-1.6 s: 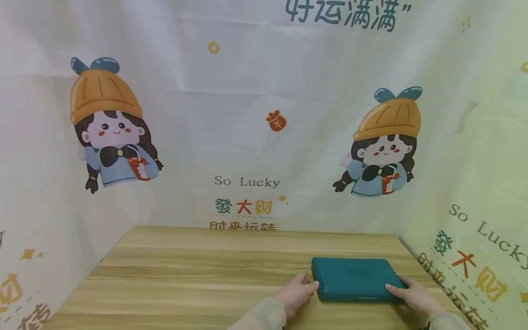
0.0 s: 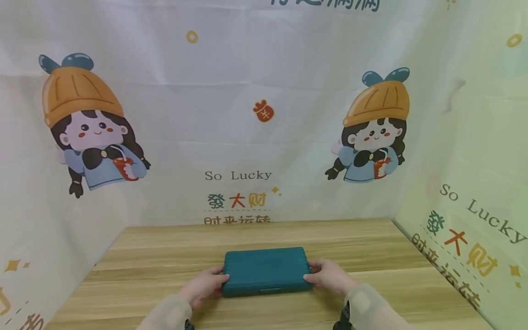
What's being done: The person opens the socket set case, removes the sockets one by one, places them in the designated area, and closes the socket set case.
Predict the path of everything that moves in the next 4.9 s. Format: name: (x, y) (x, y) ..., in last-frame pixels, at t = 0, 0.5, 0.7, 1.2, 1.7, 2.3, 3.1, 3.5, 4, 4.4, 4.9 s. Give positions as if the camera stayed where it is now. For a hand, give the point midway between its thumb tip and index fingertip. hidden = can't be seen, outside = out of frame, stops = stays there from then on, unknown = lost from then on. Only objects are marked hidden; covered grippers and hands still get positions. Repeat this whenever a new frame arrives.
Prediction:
left hand: (225, 265) (225, 256) (240, 260) (248, 264) (242, 266) (238, 270) stops
right hand: (297, 263) (295, 264) (294, 264) (294, 264) (276, 272) (255, 289) (253, 284) (253, 285) (254, 288) (254, 287) (254, 282)

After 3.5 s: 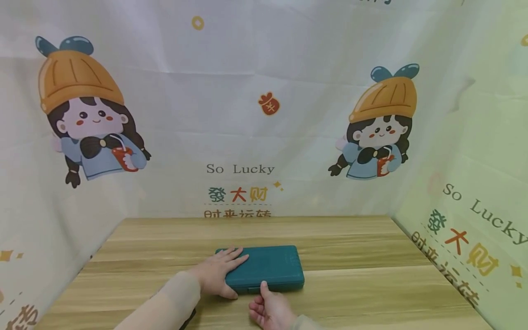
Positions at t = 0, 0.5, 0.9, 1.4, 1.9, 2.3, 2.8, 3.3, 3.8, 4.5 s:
left hand: (240, 267) (240, 267) (243, 267) (241, 266) (240, 265) (240, 266) (240, 265) (240, 262) (230, 259) (234, 299)
right hand: (255, 280) (256, 283) (256, 282) (255, 277) (255, 286) (267, 266) (268, 268) (271, 263) (268, 252) (267, 239)

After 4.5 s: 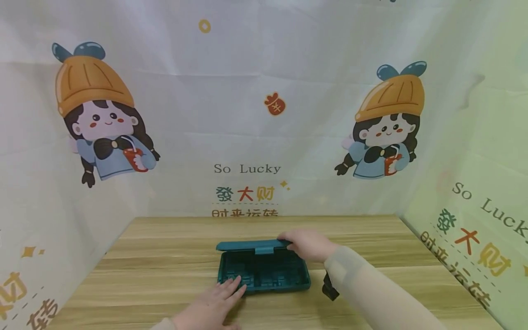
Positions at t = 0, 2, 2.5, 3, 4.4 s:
left hand: (242, 296) (229, 315) unknown
right hand: (274, 237) (288, 221) (287, 231) (287, 236) (280, 278)

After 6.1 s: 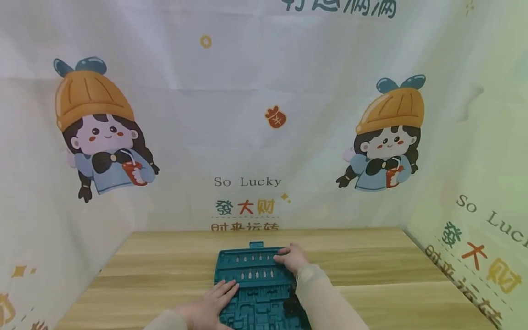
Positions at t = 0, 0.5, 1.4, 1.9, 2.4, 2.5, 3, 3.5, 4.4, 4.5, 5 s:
small silver bit socket: hidden hidden hidden (274, 257) (276, 254) (278, 250) (292, 240) (305, 247) (310, 261) stops
right hand: (270, 248) (269, 250) (271, 251) (269, 250) (268, 248) (269, 246) (281, 239) (297, 244) (302, 255) stops

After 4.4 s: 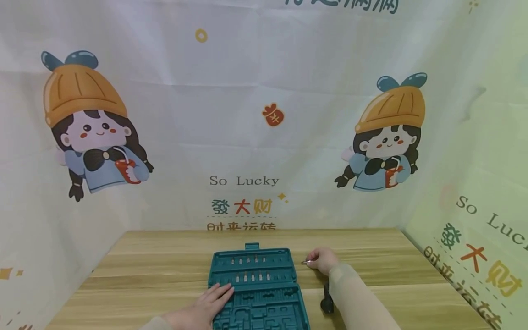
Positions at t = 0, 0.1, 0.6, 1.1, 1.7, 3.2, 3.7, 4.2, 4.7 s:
right hand: (299, 256) (299, 256) (299, 256) (293, 246) (260, 248) (257, 254) (257, 252) (257, 251) (258, 248)

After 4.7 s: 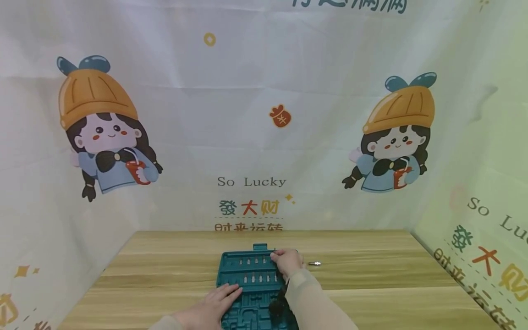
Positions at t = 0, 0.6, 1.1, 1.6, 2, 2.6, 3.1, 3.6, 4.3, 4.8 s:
small silver bit socket: (275, 251) (292, 242) (318, 258) (318, 267) stops
left hand: (238, 298) (238, 299) (238, 299) (238, 299) (238, 299) (238, 299) (231, 304) (230, 326) stops
right hand: (265, 248) (282, 242) (308, 253) (308, 261) (309, 261) (307, 256) (285, 248) (266, 250) (259, 253) (259, 253)

